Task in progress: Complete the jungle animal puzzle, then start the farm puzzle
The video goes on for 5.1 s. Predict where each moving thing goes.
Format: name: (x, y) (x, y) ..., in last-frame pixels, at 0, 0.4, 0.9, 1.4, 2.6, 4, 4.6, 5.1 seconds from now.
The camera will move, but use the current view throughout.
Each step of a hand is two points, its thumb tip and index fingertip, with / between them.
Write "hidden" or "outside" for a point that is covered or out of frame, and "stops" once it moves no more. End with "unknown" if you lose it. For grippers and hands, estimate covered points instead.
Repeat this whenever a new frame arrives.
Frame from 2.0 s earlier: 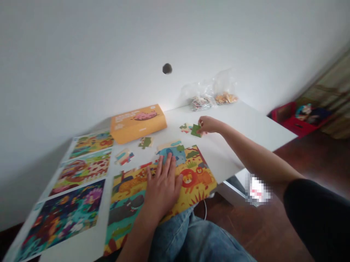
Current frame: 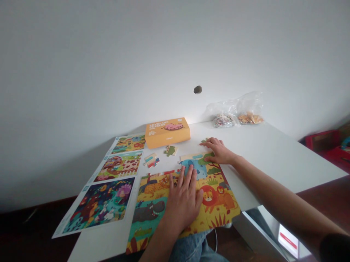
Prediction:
green corner puzzle piece: (210, 156) (216, 152) stops
cream puzzle piece with treetop: (205, 141) (208, 142) (209, 141) (204, 142) (182, 157) (182, 155) (181, 157) (178, 156)
left hand: (199, 190)/(197, 171) (198, 190)/(197, 171) (199, 190)/(197, 171) (202, 204)/(201, 178) (203, 191)/(188, 170) (202, 191)/(189, 170) (162, 174)/(165, 170) (164, 177)/(165, 169)
right hand: (204, 159)/(200, 145) (205, 148)/(208, 136) (207, 144)/(211, 133) (205, 142)/(204, 141) (184, 160)/(182, 153) (185, 154)/(187, 151) (185, 156)/(186, 153) (184, 157)/(184, 154)

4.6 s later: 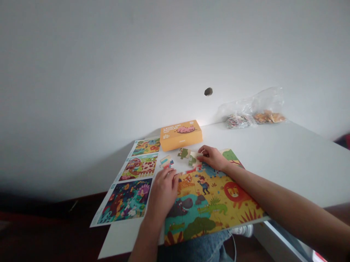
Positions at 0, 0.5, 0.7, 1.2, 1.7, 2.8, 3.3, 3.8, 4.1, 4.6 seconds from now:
cream puzzle piece with treetop: (194, 159) (191, 159) (190, 159) (186, 162) stops
puzzle piece with green foliage: (183, 154) (183, 154) (183, 154) (183, 154) (183, 154) (196, 150) (200, 148) (200, 159) stops
left hand: (177, 176)/(180, 172) (179, 178)/(179, 171) (184, 178)/(183, 166) (188, 177)/(184, 164) (188, 178)/(190, 173) (188, 179)/(192, 172) (187, 179)/(191, 171) (188, 180)/(194, 169) (192, 183)/(194, 168) (192, 183)/(196, 169)
right hand: (199, 158)/(199, 155) (197, 159)/(198, 156) (197, 160)/(197, 156) (192, 161)/(189, 157) (190, 165)/(189, 158) (201, 152)/(197, 146) (203, 149)/(201, 143) (203, 157)/(195, 155) (201, 159)/(195, 157) (198, 167)/(194, 158)

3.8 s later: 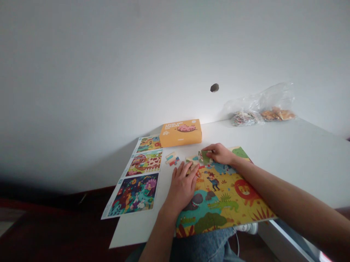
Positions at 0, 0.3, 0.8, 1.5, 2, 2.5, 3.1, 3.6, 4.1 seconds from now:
cream puzzle piece with treetop: (191, 161) (191, 161) (191, 161) (192, 165) (182, 165) stops
puzzle piece with blue cloud and red patch: (172, 159) (172, 159) (172, 159) (172, 159) (172, 159) (172, 159) (172, 159) (170, 156) (169, 146)
left hand: (194, 177)/(199, 166) (197, 180)/(200, 165) (198, 180)/(201, 166) (188, 170)/(189, 166) (177, 165)/(173, 169) (182, 170)/(184, 163) (178, 169)/(184, 164) (166, 161)/(168, 163) (165, 154)/(164, 152)
right hand: (208, 155)/(201, 153) (206, 156)/(200, 154) (203, 164)/(199, 155) (197, 169)/(190, 155) (200, 168)/(194, 163) (200, 168)/(195, 163) (200, 168)/(195, 164) (200, 168)/(195, 164) (198, 160)/(193, 149)

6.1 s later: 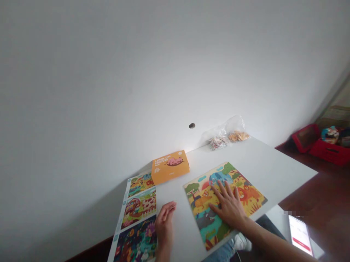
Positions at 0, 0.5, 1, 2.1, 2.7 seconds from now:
jungle animal puzzle: (223, 202) (249, 161) (253, 154) stops
clear bag for red and white puzzle pieces: (217, 141) (217, 141) (217, 141) (217, 141) (208, 167)
left hand: (173, 208)/(172, 204) (182, 211)/(185, 211) (180, 211)/(184, 213) (182, 209)/(185, 211) (182, 207)/(184, 209)
right hand: (211, 204)/(212, 187) (238, 166)/(239, 156) (210, 146)/(218, 137) (219, 150)/(226, 140) (212, 177)/(210, 164)

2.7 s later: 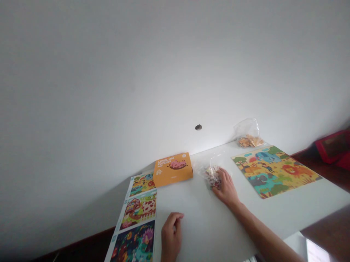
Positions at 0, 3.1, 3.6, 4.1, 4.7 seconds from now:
clear bag for red and white puzzle pieces: (213, 175) (202, 219) (202, 217) (202, 220) (225, 207)
right hand: (217, 186)/(216, 172) (208, 195)/(206, 189) (216, 192)/(217, 207) (214, 199)/(215, 208) (232, 189)/(233, 198)

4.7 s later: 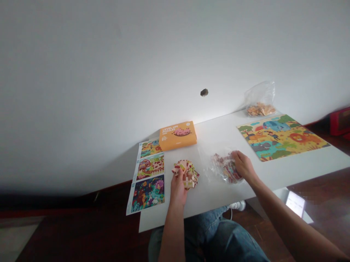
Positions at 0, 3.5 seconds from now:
clear bag for red and white puzzle pieces: (224, 166) (248, 129)
stack of farm puzzle pieces: (186, 174) (193, 164)
left hand: (182, 167)/(186, 167) (210, 174)/(208, 171)
right hand: (233, 153)/(232, 160) (220, 176)/(218, 164)

